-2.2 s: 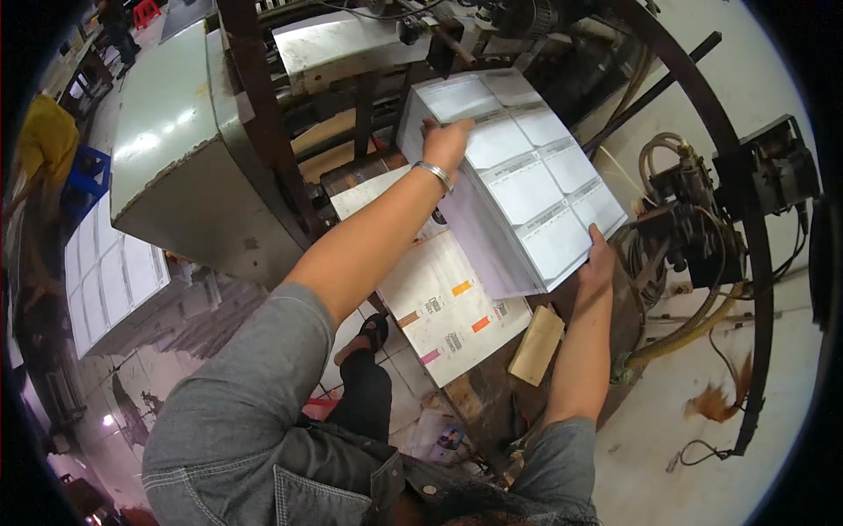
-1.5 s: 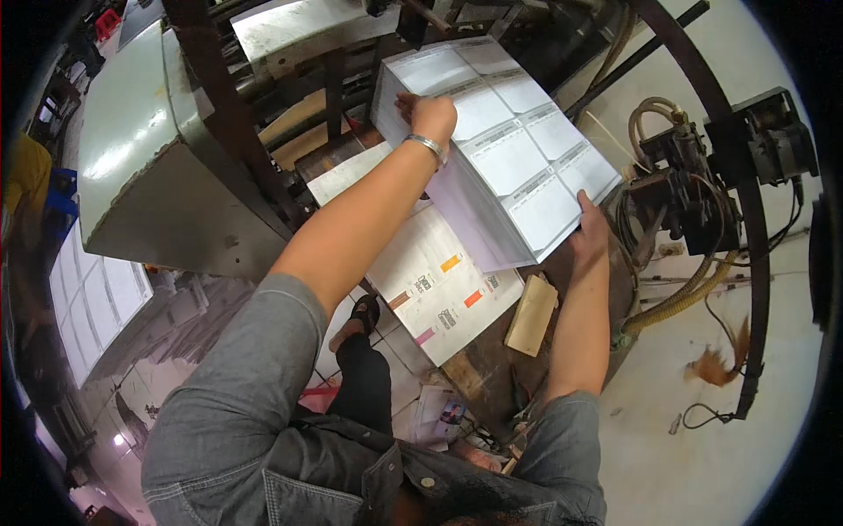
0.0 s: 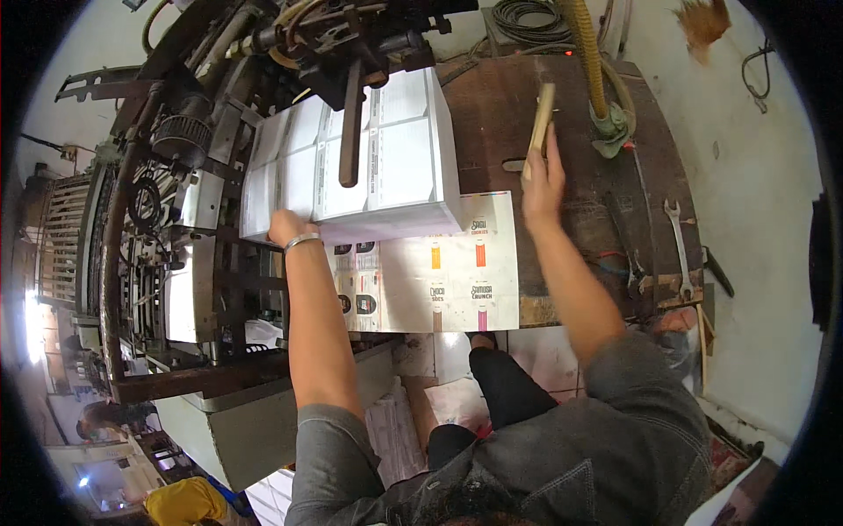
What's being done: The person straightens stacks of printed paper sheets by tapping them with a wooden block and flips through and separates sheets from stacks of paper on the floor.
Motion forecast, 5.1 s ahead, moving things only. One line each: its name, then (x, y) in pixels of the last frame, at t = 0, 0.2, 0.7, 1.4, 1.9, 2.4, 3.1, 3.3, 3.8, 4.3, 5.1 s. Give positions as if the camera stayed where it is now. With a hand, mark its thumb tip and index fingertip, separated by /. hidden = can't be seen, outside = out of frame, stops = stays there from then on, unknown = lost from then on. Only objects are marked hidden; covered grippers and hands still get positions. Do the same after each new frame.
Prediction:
wooden block: (541, 125) (451, 147) (510, 128) (520, 178) (546, 219) stops
batch of printed sheets: (345, 151) (349, 153) (351, 155) (329, 171) stops
batch of printed sheets: (270, 497) (270, 497) (270, 497) (270, 497) (270, 497) (270, 497) (270, 497) (270, 497) (270, 497) (270, 497) (301, 525)
left hand: (285, 208)/(281, 211) (289, 207)/(287, 206) (294, 213)/(290, 212) (280, 218)/(282, 213) (297, 379)/(288, 353) outside/(337, 512) outside outside outside outside outside
right hand: (512, 167)/(524, 138) (458, 161)/(467, 134) (491, 139)/(494, 128) (518, 212)/(528, 181) (418, 251)/(459, 195) (406, 360)/(451, 301) outside outside outside outside (460, 523)/(452, 512)

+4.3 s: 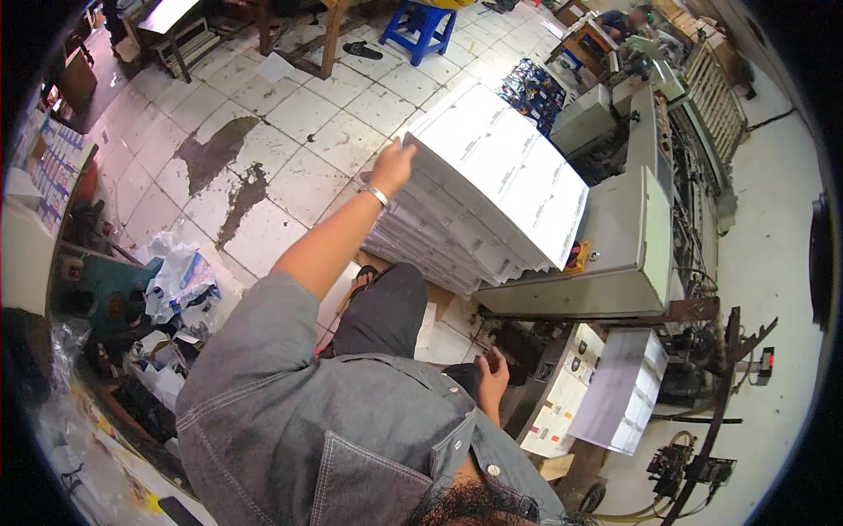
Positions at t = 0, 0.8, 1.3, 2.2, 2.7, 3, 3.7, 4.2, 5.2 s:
batch of printed sheets: (502, 167) (510, 174) (503, 167) (513, 177) (555, 161) (611, 152) (526, 140) (484, 168) (481, 170)
left hand: (412, 141)/(404, 138) (463, 155)/(425, 142) (467, 129)/(449, 122) (446, 133)/(452, 98) (449, 122)/(424, 93) (398, 124)/(421, 102) (444, 76)/(443, 78) (476, 99)/(458, 97) (483, 114)/(450, 107)
right hand: (481, 356)/(492, 346) (470, 374)/(476, 368) (480, 361)/(486, 355) (470, 85)/(457, 84) (558, 76)/(543, 68) (699, 71)/(694, 59) (644, 132)/(646, 130) (582, 166)/(584, 170) (577, 172)/(586, 180)

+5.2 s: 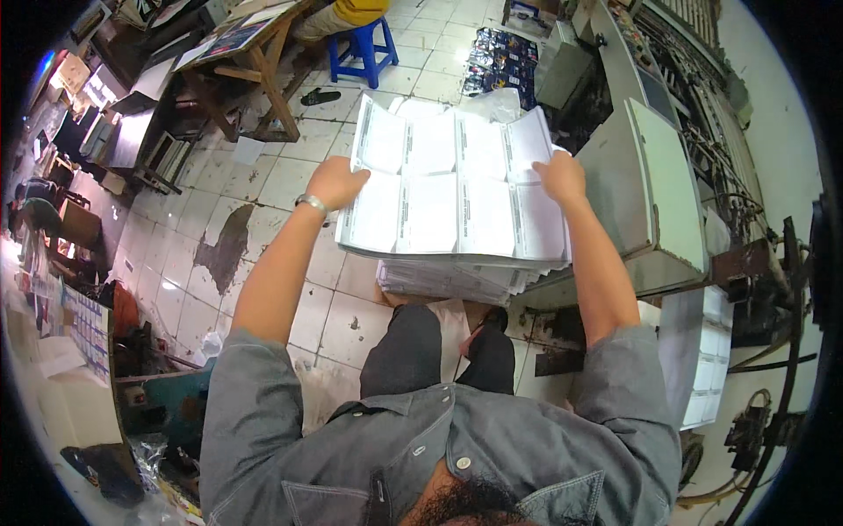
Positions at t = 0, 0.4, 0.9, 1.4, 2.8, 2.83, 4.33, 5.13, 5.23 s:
batch of printed sheets: (456, 181) (459, 122) (463, 157) (464, 135) (456, 143) (459, 146) (467, 150) stops
left hand: (375, 166)/(346, 171) (308, 133)/(322, 127) (330, 140)/(324, 114) (325, 124)/(326, 113) (342, 110)/(339, 99) (344, 109)/(340, 98) (328, 128)/(326, 114) stops
right hand: (537, 158)/(555, 160) (606, 108)/(599, 114) (595, 161)/(596, 153) (588, 138)/(586, 124) (576, 159)/(586, 140) (576, 159)/(587, 140) (584, 163)/(592, 156) (582, 172)/(590, 157) (577, 174)/(583, 159)

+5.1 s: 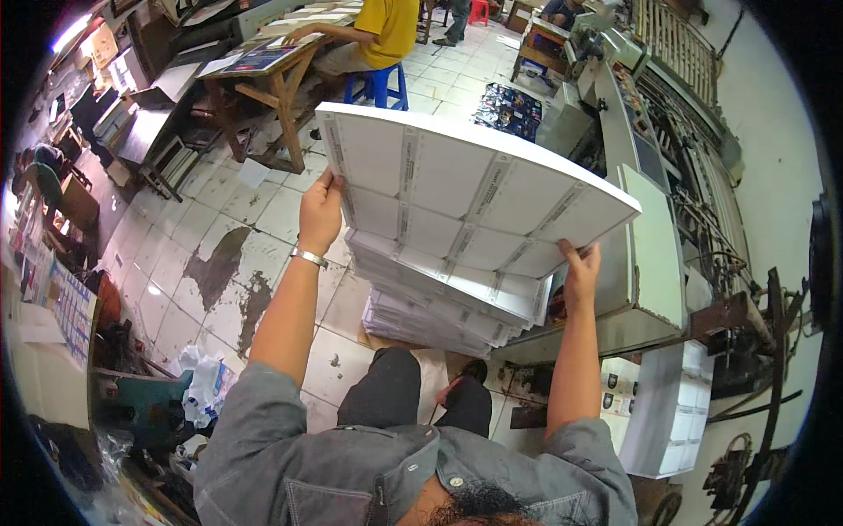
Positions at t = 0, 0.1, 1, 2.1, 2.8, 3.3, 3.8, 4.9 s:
batch of printed sheets: (466, 210) (468, 212) (464, 211) (442, 247) (426, 249) (414, 260) (407, 264) (514, 343)
left hand: (341, 172)/(343, 159) (342, 171)/(345, 159) (345, 172)/(345, 160) (349, 211)/(349, 215) (338, 209)/(337, 214) (303, 224)/(321, 243) (295, 279)/(313, 278) (316, 280)/(346, 258)
right hand: (569, 237)/(578, 223) (565, 238)/(572, 225) (557, 238)/(567, 225) (524, 256)/(527, 251) (509, 260)/(513, 256) (499, 268)/(505, 263) (501, 272)/(507, 268) (599, 388)/(603, 372)

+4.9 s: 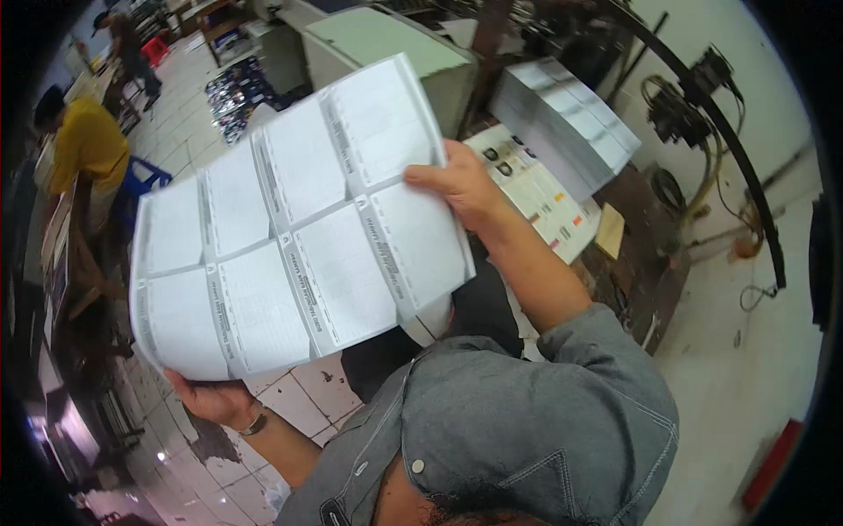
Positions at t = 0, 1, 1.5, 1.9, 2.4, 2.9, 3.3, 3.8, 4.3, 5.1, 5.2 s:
batch of printed sheets: (290, 237) (643, 167) (617, 120) (595, 98) (584, 97) stops
left hand: (166, 368)/(167, 331) (596, 94)/(598, 99) (564, 64)/(565, 67) (541, 53)/(542, 54) (528, 51)/(528, 54) (526, 49)/(527, 52) (524, 51)/(523, 54) (536, 62)/(533, 67) (560, 72)/(553, 77) (549, 75)/(525, 76) (547, 75)/(525, 77)
right hand: (405, 173)/(401, 159) (691, 210)/(687, 204) (662, 147)/(659, 145) (642, 123)/(640, 122) (625, 118)/(621, 120) (620, 116)/(616, 121) (619, 119)/(615, 123) (621, 119)/(619, 124) (623, 125)/(622, 131) (623, 117)/(621, 122) (624, 119)/(622, 123)

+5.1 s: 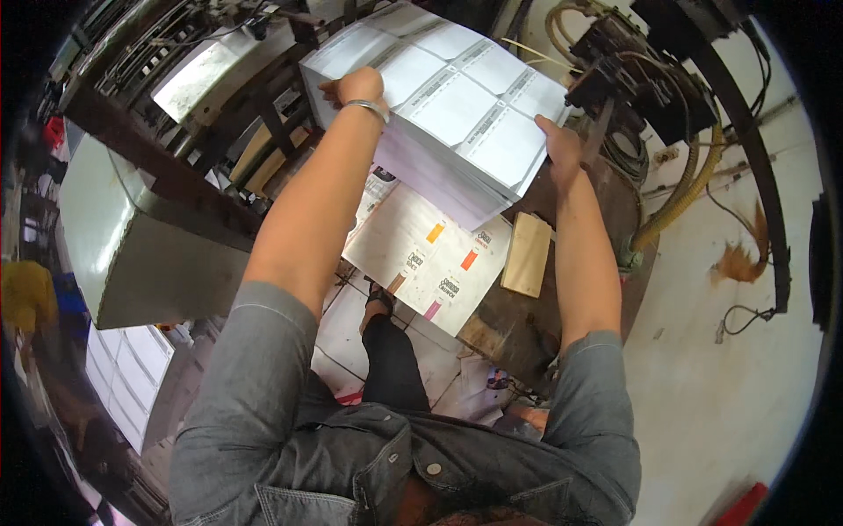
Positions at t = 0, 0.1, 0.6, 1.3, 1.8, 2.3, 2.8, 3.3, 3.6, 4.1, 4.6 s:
wooden block: (527, 254) (527, 254) (532, 244) (584, 171) (591, 172) (556, 293) (521, 399) hidden hidden hidden hidden
batch of printed sheets: (445, 85) (441, 85) (454, 82) (472, 87) (470, 90) (441, 81) (441, 81) (441, 81) (441, 81) hidden hidden
left hand: (355, 69)/(318, 88) (357, 67)/(323, 85) (380, 61)/(370, 63) (386, 67)/(387, 64) (386, 69)/(386, 69) (336, 274)/(326, 241) (238, 478)/(224, 461) (245, 516)/(232, 509) (237, 520)/(227, 512) outside/(224, 521) (228, 525)/(219, 520)
right hand: (533, 110)/(533, 115) (537, 111)/(537, 114) (522, 248)/(547, 225) (585, 166)/(582, 158) (587, 182)/(596, 173) (531, 314)/(550, 288) (435, 406)/(448, 381) (207, 521)/(190, 516) (163, 525)/outside (143, 505)/(148, 510) (142, 509)/(143, 514)

